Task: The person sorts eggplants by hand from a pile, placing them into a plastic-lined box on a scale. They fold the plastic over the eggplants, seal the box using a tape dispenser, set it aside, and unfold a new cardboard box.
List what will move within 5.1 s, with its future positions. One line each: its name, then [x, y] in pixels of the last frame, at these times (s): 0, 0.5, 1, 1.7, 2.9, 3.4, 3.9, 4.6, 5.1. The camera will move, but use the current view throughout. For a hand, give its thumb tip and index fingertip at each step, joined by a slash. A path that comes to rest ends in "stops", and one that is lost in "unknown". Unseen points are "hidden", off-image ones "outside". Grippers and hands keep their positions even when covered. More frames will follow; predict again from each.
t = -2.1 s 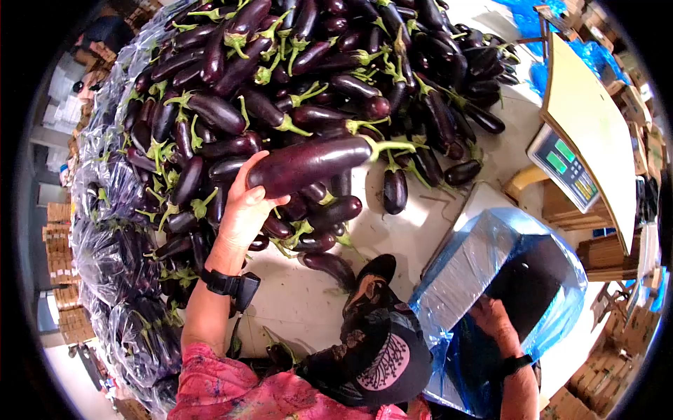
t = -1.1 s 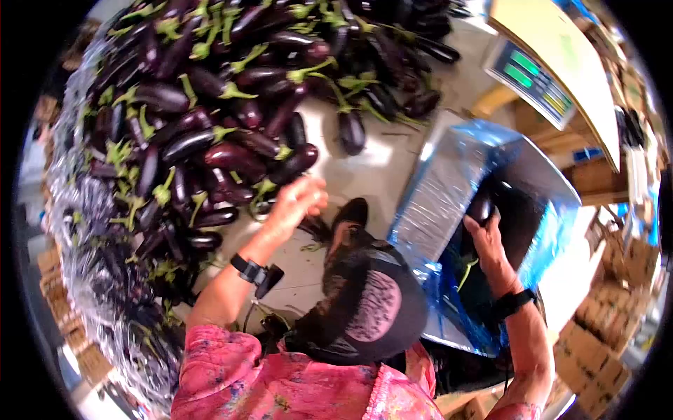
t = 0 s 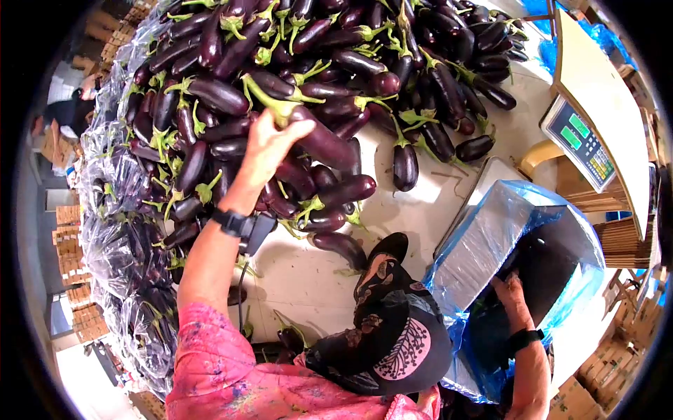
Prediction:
long reddish-purple eggplant: [321, 140] [457, 242] [291, 262] hidden hidden hidden hidden hidden hidden
glossy purple eggplant: [347, 191] [347, 191] [347, 191] [350, 189] [538, 281] [504, 294] [479, 303] hidden hidden
thick purple eggplant: [326, 220] [326, 220] [326, 220] [326, 220] [326, 220] [326, 220] [331, 219] [386, 227] [509, 321]
left hand: [308, 123]/[300, 112] [387, 171]/[395, 143] [310, 260]/[301, 212] [345, 205]/[341, 184] [299, 245]/[301, 239] [324, 248]/[323, 232] [329, 235]/[333, 208] [349, 276]/[325, 182] [445, 275]/[475, 242]
right hand: [490, 278]/[510, 264] [449, 286]/[478, 213] [461, 289]/[463, 265] [504, 294]/[505, 281] [525, 310]/[548, 259] [484, 310]/[476, 289] [475, 324]/[485, 291] [477, 284]/[494, 271] [522, 301]/[535, 281]

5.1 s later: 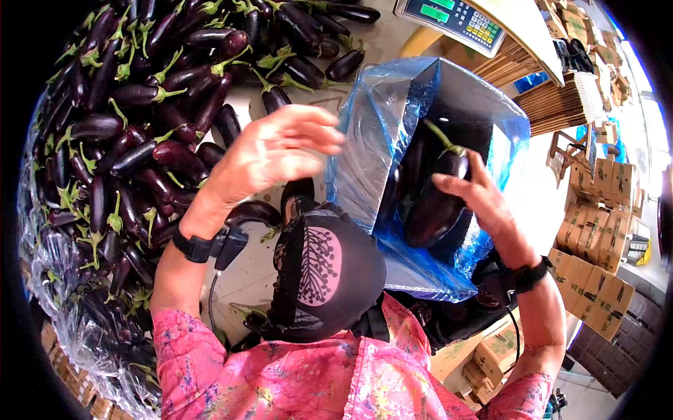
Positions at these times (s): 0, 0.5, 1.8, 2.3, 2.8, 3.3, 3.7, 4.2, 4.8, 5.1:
thick purple eggplant: [436, 199] [413, 196] [419, 207] [433, 204] hidden hidden hidden hidden hidden hidden
dark long-stemmed eggplant: [213, 155] [213, 155] [219, 157] [326, 76] [488, 147] [496, 149] [457, 171] [417, 149] hidden hidden
curved purple eggplant: [252, 213] [252, 213] [252, 213] [252, 213] [252, 213] [252, 213] [252, 213] [252, 213] [261, 215] [208, 229]
left hand: [308, 163]/[332, 121] [243, 204]/[242, 200] [238, 159]/[236, 165] [289, 102]/[315, 90] [505, 163]/[468, 132] [509, 168]/[486, 133] [401, 108]/[387, 99] [236, 219]/[236, 215] [243, 219]/[245, 206] [215, 225]/[200, 199]
right hand: [439, 173]/[448, 153] [400, 201]/[425, 165] [423, 198]/[431, 171] [464, 164]/[468, 147] [511, 139]/[479, 120] [533, 128]/[494, 109] [472, 135]/[467, 134] [399, 142]/[404, 127] [394, 160]/[404, 138] [417, 138]/[424, 129]

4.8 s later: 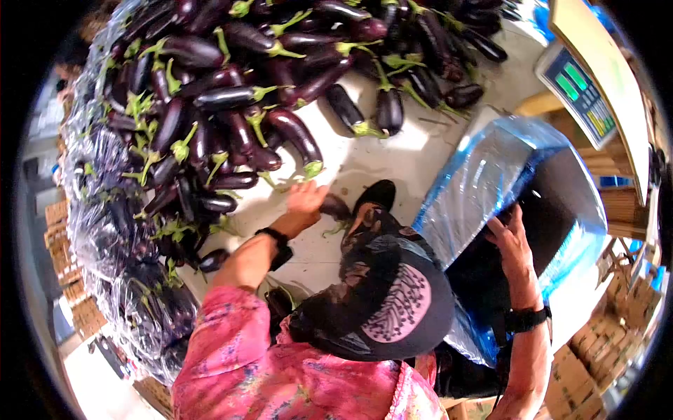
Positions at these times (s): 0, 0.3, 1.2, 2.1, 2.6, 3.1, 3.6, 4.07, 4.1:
curved purple eggplant: [332, 205] [288, 204] [562, 268] [529, 234] [534, 233] [530, 240] [517, 218] hidden hidden
left hand: [313, 202]/[320, 190] [292, 202]/[284, 169] [551, 246]/[583, 252] [542, 234]/[534, 202] [549, 240]/[543, 212] [503, 257]/[529, 220] [498, 249]/[504, 244] [487, 245]/[491, 238] [488, 243]/[493, 234]
right hand: [487, 214]/[500, 195] [518, 206]/[521, 195] [581, 277]/[566, 252] [526, 287]/[528, 280] [518, 293]/[516, 287] [528, 273]/[533, 259] [514, 219]/[526, 207] [522, 218]/[543, 198] [522, 219]/[541, 199]

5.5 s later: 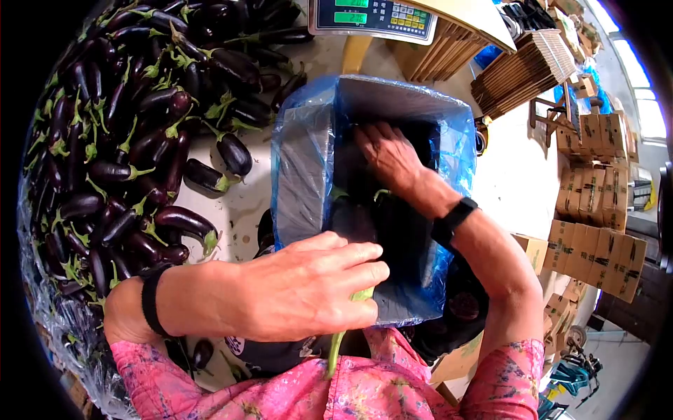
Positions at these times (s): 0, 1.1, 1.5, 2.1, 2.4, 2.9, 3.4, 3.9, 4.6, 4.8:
straight blackish eggplant: [206, 175] [206, 175] [209, 174] [184, 190] [368, 126] [379, 251] [362, 235] [361, 240] stops
short plump dark eggplant: [233, 154] [233, 154] [233, 154] [233, 154] [233, 154] [233, 154] [233, 154] [241, 178] [221, 202] [290, 228]
left hand: [341, 317]/[362, 304] [214, 183]/[204, 185] [206, 171]/[211, 171] [170, 205]/[198, 169] [331, 201]/[361, 66] [261, 154]/[269, 127] [232, 177]/[213, 174] [237, 180]/[243, 176] [182, 208]/[236, 159] [287, 252]/[310, 167]
right hand: [367, 155]/[357, 127] [339, 186]/[357, 165] [339, 185]/[352, 165] [356, 175]/[364, 155] [450, 103]/[371, 117] [381, 229]/[386, 205] [353, 227]/[386, 199] [348, 223]/[384, 197] [391, 214]/[396, 190] [361, 256]/[356, 177]

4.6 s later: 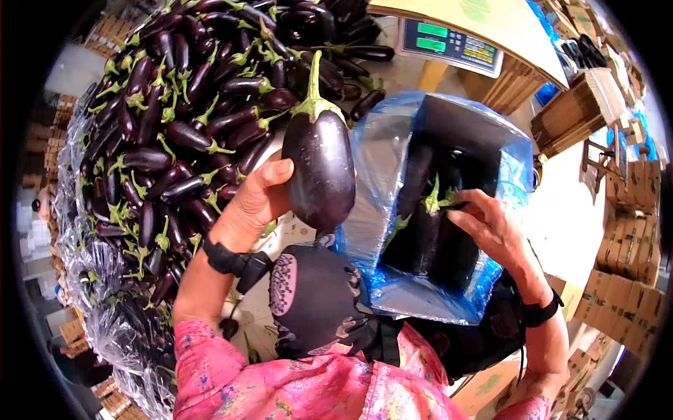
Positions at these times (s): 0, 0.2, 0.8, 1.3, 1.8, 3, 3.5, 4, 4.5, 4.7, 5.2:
short plump dark eggplant: [319, 168] [387, 186] [462, 247] [454, 239] [430, 255] [461, 251] hidden hidden hidden hidden [445, 239]
curved reddish-purple eggplant: [241, 197] [241, 197] [241, 197] [241, 197] [241, 197] [444, 150] [455, 199] [446, 195] [459, 200] [460, 193] [467, 172]
left hand: [287, 161]/[331, 141] [388, 195]/[399, 155] [473, 249]/[458, 215] [453, 252]/[445, 226] [226, 225]/[226, 221] [483, 133]/[482, 132] [447, 245]/[444, 192] [425, 225]/[444, 196] [436, 234]/[461, 179] [437, 214]/[456, 171] [449, 186]/[460, 151]
right hand: [453, 215]/[459, 198] [432, 230]/[433, 172] [497, 196]/[491, 183] [459, 234]/[464, 218] [440, 230]/[439, 206] [504, 167]/[485, 141] [461, 167]/[459, 158] [450, 165]/[471, 152] [472, 178]/[474, 172] [463, 216]/[470, 199] [433, 224]/[456, 202]

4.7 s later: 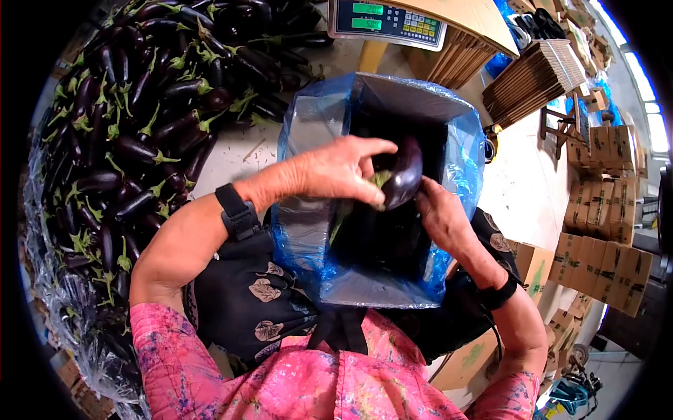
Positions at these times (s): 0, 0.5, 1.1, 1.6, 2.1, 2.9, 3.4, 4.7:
short plump dark eggplant: hidden [394, 222] [476, 275] [443, 257] [375, 233] [349, 233] stops
curved reddish-purple eggplant: [403, 173] [406, 151] [431, 177] [413, 186] [409, 179] [403, 168] stops
slender glossy dark eggplant: [135, 205] [135, 205] [135, 205] [135, 205] [135, 205] [135, 205] [135, 205] [148, 195]
left hand: [377, 198]/[395, 151] [385, 168]/[397, 129] [411, 210]/[420, 157] [387, 204]/[423, 165] [381, 170]/[393, 145] [273, 124]/[276, 106] [257, 171]/[262, 168] [146, 206]/[141, 191]
right hand: [410, 196]/[417, 177] [380, 208]/[401, 183] [524, 222]/[509, 222] [473, 197]/[464, 206] [388, 165]/[394, 174] [389, 207]/[400, 177] [434, 185]/[430, 176] [386, 194]/[386, 186]

